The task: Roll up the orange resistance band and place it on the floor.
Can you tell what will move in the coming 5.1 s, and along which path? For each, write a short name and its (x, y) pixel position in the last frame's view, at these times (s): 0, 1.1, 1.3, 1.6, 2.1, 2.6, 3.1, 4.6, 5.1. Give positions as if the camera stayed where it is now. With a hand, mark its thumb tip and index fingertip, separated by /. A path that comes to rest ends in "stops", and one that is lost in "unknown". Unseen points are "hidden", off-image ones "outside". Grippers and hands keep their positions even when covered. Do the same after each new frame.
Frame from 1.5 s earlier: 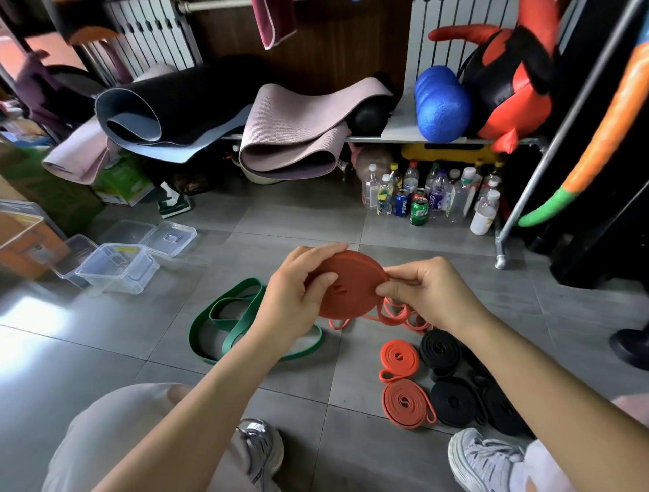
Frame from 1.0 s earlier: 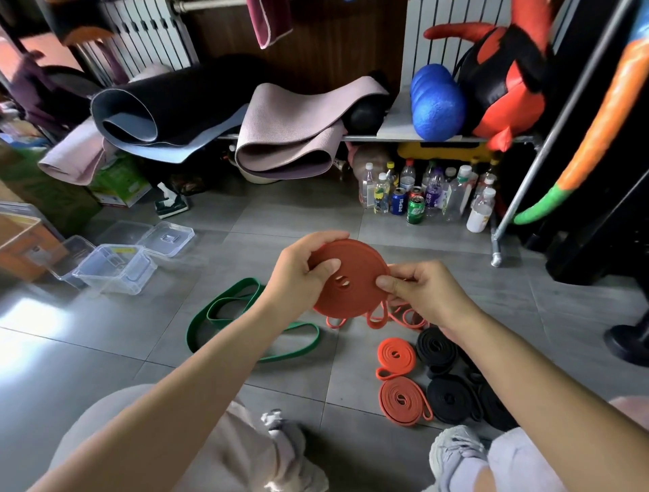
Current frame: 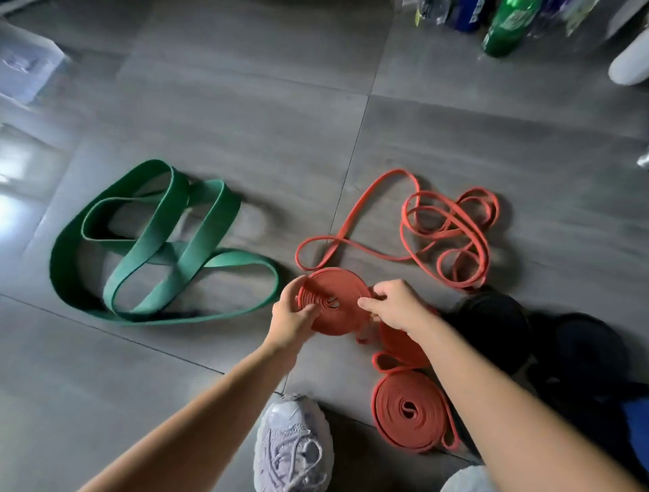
orange resistance band: (334, 301) (347, 314) stops
orange resistance band: (431, 228) (431, 228) (433, 226) (417, 216) hidden hidden hidden hidden hidden
left hand: (322, 306)/(316, 278) (329, 309)/(322, 294) (336, 301)/(324, 295) (372, 255)/(357, 208) unknown
right hand: (354, 302)/(369, 311) (411, 270)/(421, 257) (435, 272)/(434, 262) (434, 223)/(442, 221) unknown

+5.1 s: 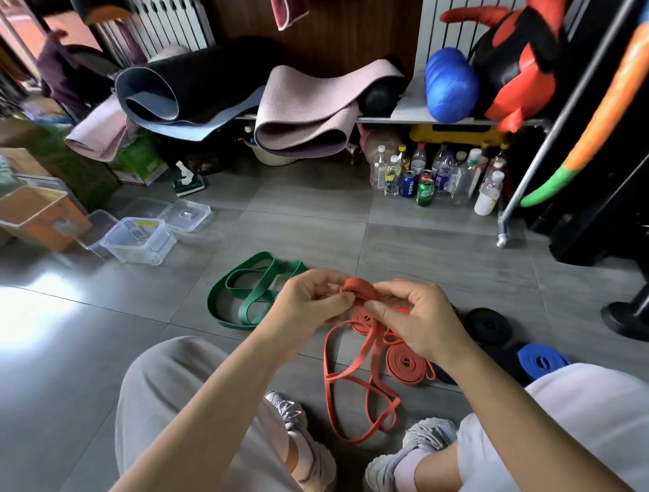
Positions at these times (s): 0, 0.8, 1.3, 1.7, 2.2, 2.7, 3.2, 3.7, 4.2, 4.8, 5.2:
orange resistance band: (361, 292) (369, 284) (364, 278) (366, 286) (363, 269) (375, 285) (363, 249) (355, 244) (355, 217) (359, 233) (361, 229)
left hand: (353, 298)/(355, 283) (371, 294)/(373, 281) (356, 280)/(363, 266) (362, 289)/(363, 264) (355, 271)/(363, 257) (361, 280)/(391, 260) (355, 252)/(353, 222) (346, 245)/(372, 216) (348, 218)/(356, 183) (355, 234)/(377, 196) (353, 228)/(364, 197)
right hand: (362, 305)/(356, 295) (365, 296)/(363, 285) (368, 294)/(365, 279) (372, 298)/(364, 294) (369, 288)/(371, 270) (373, 291)/(364, 277) (375, 267)/(375, 247) (359, 251)/(359, 234) (358, 232)/(357, 214) (362, 242)/(357, 227) (367, 249)/(368, 226)

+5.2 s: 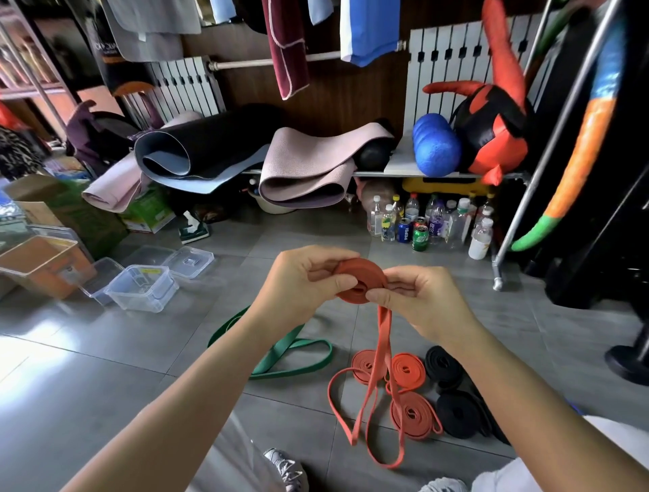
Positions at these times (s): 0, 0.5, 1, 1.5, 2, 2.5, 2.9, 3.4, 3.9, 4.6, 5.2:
orange resistance band: (359, 281) (349, 272) (335, 183) (306, 66) (339, 181) (337, 252) (348, 311) (348, 298) (351, 316) (357, 307) (359, 313)
left hand: (351, 281)/(360, 254) (342, 274)/(359, 246) (330, 185)/(338, 147) (301, 68)/(302, 13) (327, 180)/(355, 146) (332, 251)/(334, 217) (342, 299)/(347, 290) (337, 300)/(340, 268) (338, 311)/(361, 288) (345, 300)/(349, 282) (349, 305)/(354, 293)
right hand: (365, 300)/(365, 279) (368, 295)/(366, 277) (355, 202)/(347, 180) (326, 87)/(323, 66) (338, 192)/(332, 182) (349, 261)/(344, 238) (357, 315)/(352, 298) (359, 317)/(358, 298) (359, 330)/(357, 311) (367, 316)/(365, 301) (367, 317)/(362, 305)

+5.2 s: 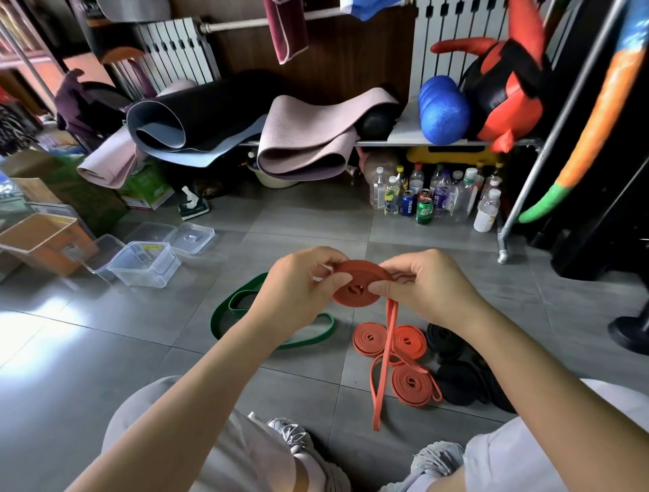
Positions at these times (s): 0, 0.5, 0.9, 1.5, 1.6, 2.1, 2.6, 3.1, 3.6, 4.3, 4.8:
orange resistance band: (358, 283) (360, 266) (358, 287) (361, 294) (359, 295) (359, 290) (355, 288) (344, 246) (322, 224) (348, 255) (354, 270)
left hand: (348, 274)/(353, 262) (347, 264)/(359, 232) (358, 281)/(370, 252) (355, 291)/(363, 280) (354, 285)/(362, 279) (344, 282)/(368, 260) (346, 283)/(370, 253) (332, 241)/(360, 216) (316, 217)/(340, 180) (342, 236)/(348, 213) (351, 252)/(357, 247)
right hand: (366, 286)/(361, 274) (373, 284)/(373, 262) (368, 293)/(359, 282) (371, 300)/(363, 286) (370, 298)/(363, 284) (367, 297)/(368, 276) (366, 290)/(362, 274) (368, 234)/(354, 227) (352, 224)/(344, 205) (364, 268)/(362, 250) (365, 279)/(361, 263)

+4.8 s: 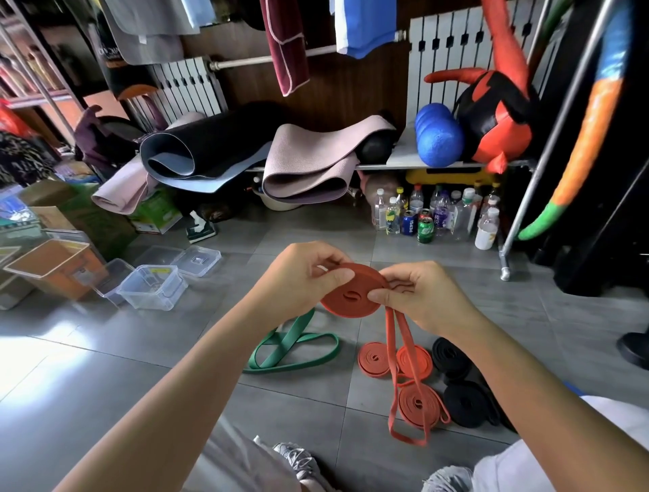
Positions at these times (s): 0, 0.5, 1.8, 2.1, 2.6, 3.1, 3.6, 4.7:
left hand: (350, 272)/(356, 268) (352, 282)/(360, 273) (359, 284)/(363, 268) (360, 281)/(366, 275) (353, 272)/(356, 258) (362, 278)/(367, 252) (361, 271)/(367, 253) (365, 280)/(375, 262)
right hand: (365, 298)/(360, 283) (367, 294)/(365, 276) (372, 297)/(368, 283) (370, 297)/(367, 282) (379, 307)/(381, 286) (375, 298)/(373, 283) (379, 281)/(384, 268) (381, 290)/(381, 269)

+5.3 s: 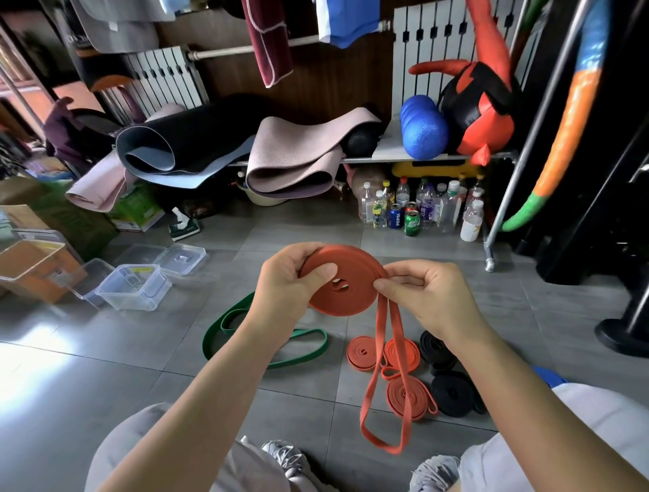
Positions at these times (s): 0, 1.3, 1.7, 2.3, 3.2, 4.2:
orange resistance band: (343, 281) (346, 283) (342, 281) (266, 228) (259, 232) (260, 250)
left hand: (333, 270)/(332, 249) (336, 265)/(336, 236) (339, 265)/(363, 239) (256, 212)/(259, 177) (249, 215)/(255, 184) (252, 235)/(260, 207)
right hand: (371, 285)/(375, 272) (373, 296)/(370, 277) (374, 297)/(369, 282) (399, 373)/(399, 362) (381, 382)/(378, 370) (425, 345)/(428, 360)

